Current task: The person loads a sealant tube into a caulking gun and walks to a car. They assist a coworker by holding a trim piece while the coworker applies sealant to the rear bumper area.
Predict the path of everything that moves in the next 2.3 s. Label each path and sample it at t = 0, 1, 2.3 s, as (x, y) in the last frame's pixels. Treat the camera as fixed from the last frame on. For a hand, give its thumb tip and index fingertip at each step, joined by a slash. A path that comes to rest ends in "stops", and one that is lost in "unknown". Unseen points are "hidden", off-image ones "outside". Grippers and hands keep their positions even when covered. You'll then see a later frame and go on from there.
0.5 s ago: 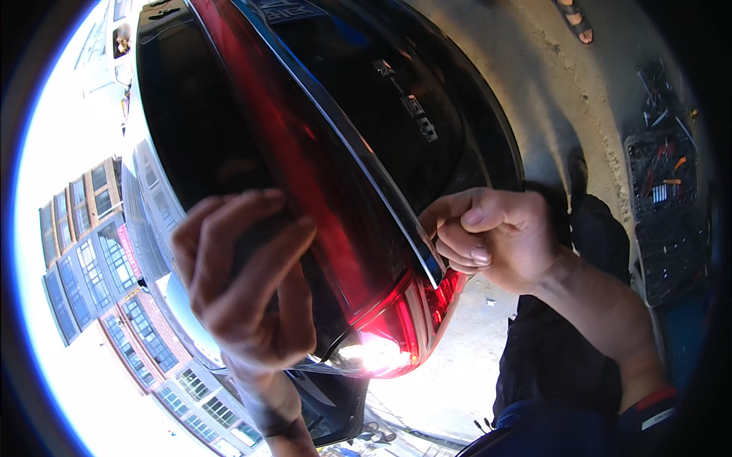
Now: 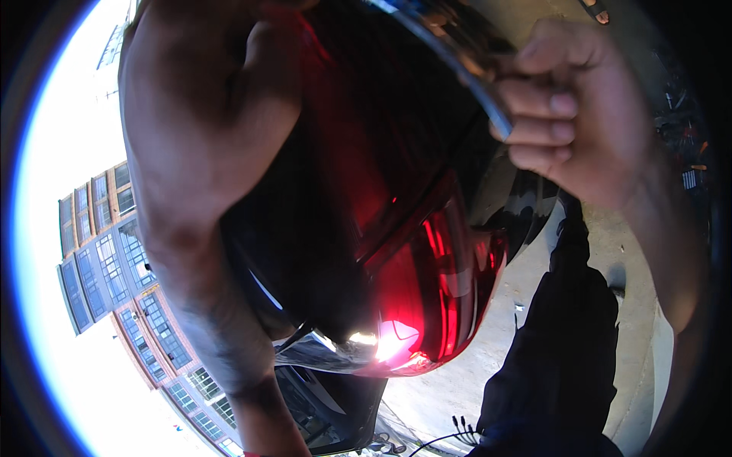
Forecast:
long chrome trim strip: (440, 48) (492, 59) (420, 30)
left hand: (284, 0)/outside (260, 25)/outside outside
right hand: (527, 49)/(470, 78) (553, 47)/(556, 64) (538, 85)/(531, 104)

